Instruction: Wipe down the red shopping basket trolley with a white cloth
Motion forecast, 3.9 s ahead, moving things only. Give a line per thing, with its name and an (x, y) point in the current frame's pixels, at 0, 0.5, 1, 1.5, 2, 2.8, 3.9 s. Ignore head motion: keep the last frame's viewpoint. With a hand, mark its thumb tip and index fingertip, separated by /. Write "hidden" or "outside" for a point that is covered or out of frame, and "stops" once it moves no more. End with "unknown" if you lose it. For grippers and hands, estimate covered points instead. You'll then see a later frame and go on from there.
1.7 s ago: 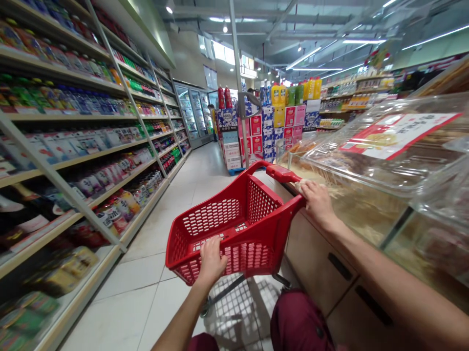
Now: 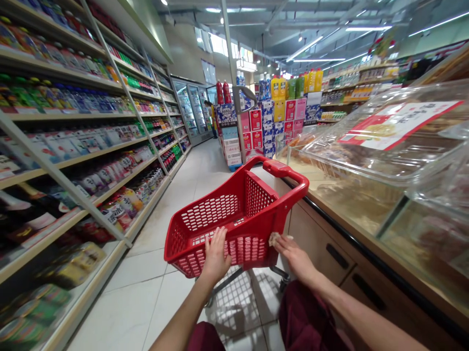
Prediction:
white cloth: (274, 239) (285, 223) (290, 182) (284, 190) (264, 201) (273, 194) (273, 195)
right hand: (289, 245)/(273, 237) (302, 234)/(288, 221) (290, 201)/(278, 191) (289, 203)/(278, 193) (279, 209)/(264, 203) (277, 208)/(265, 198) (274, 212)/(264, 200)

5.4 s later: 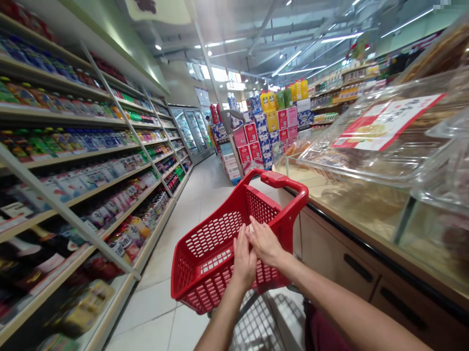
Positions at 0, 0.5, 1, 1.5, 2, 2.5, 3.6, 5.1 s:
white cloth: (249, 231) (224, 274) (219, 253) (198, 282) (186, 288) (220, 275) (197, 284) (192, 285)
red shopping basket trolley: (234, 246) (237, 244) (235, 246) (237, 249) (239, 250) stops
left hand: (252, 249)/(248, 229) (222, 269)/(223, 255) (218, 248)/(216, 238) (203, 282)/(205, 264) (189, 293)/(189, 273) (201, 287)/(205, 266) (191, 294)/(194, 273) (190, 293)/(191, 272)
right hand: (245, 235)/(248, 220) (260, 232)/(258, 219) (257, 240)/(253, 228) (262, 242)/(256, 232) (261, 244)/(256, 234) (260, 247)/(255, 236) (263, 247)/(258, 236) (267, 244)/(261, 232)

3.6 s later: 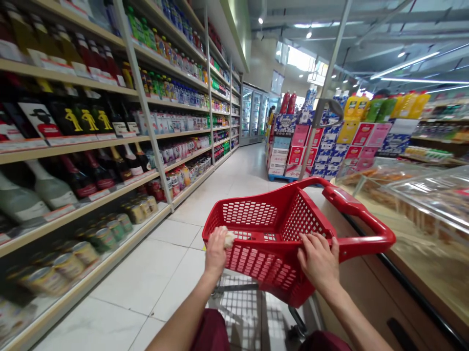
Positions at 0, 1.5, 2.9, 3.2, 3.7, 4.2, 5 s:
white cloth: (228, 239) (223, 237) (272, 245) (279, 248) (281, 249) (275, 241) (351, 234)
left hand: (221, 244)/(229, 230) (220, 242)/(226, 228) (253, 247)/(264, 233) (262, 246)/(272, 233) (263, 250)/(275, 237) (267, 249)/(271, 230) (258, 252)/(262, 238)
right hand: (303, 247)/(301, 235) (308, 247)/(306, 234) (309, 248)/(306, 232) (308, 248)/(306, 232) (311, 250)/(308, 234) (284, 253)/(280, 229) (343, 240)/(336, 229)

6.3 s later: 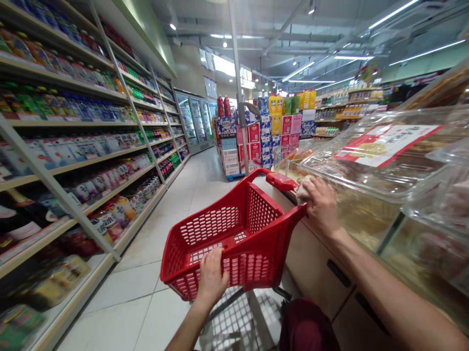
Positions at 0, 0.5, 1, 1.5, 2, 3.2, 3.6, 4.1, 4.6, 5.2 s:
white cloth: (303, 190) (300, 202) (289, 211) (272, 224) (303, 202) (271, 222) (259, 232) (272, 217) (307, 208) (279, 249)
right hand: (311, 195)/(303, 182) (297, 207)/(289, 201) (291, 216)/(283, 207) (289, 220)/(277, 212) (297, 214)/(290, 203) (281, 223)/(272, 214) (278, 228)/(266, 220) (273, 228)/(263, 218) (303, 224)/(295, 208) (289, 253)/(276, 241)

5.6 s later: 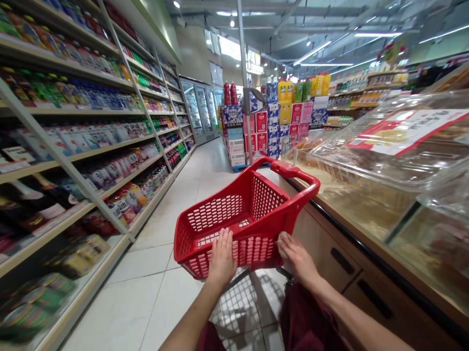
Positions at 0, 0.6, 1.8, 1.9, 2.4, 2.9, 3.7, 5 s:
white cloth: (282, 238) (245, 235) (233, 258) (239, 252) (252, 235) (257, 213) (291, 193) (292, 178)
left hand: (228, 257)/(231, 232) (216, 267)/(220, 241) (200, 268)/(207, 243) (203, 267)/(209, 242) (214, 262)/(220, 238) (224, 256)/(228, 231) stops
right hand: (288, 241)/(277, 231) (254, 252)/(244, 244) (239, 261)/(227, 255) (244, 257)/(233, 249) (261, 247)/(251, 238) (266, 215)/(257, 210) (290, 198)/(282, 192) (298, 185)/(291, 176)

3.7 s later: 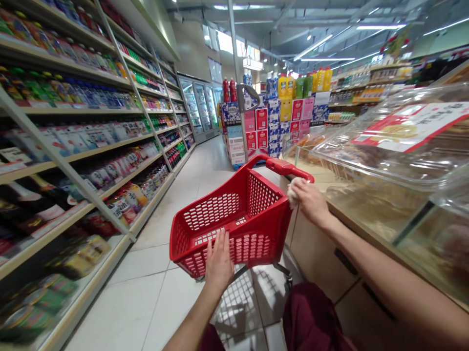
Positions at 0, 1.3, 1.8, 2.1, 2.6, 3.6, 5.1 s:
white cloth: (293, 194) (294, 178) (278, 202) (290, 193) (299, 180) (258, 214) hidden
left hand: (225, 259)/(228, 234) (225, 263)/(227, 235) (226, 263)/(228, 235) (226, 263)/(228, 235) (227, 262)/(228, 235) (230, 263)/(231, 235) (231, 276)/(229, 246)
right hand: (292, 199)/(283, 193) (300, 185)/(292, 176) (286, 201)/(277, 196) (291, 200)/(282, 193) (292, 188)/(286, 183) (269, 211)/(260, 206) (250, 228)/(242, 221)

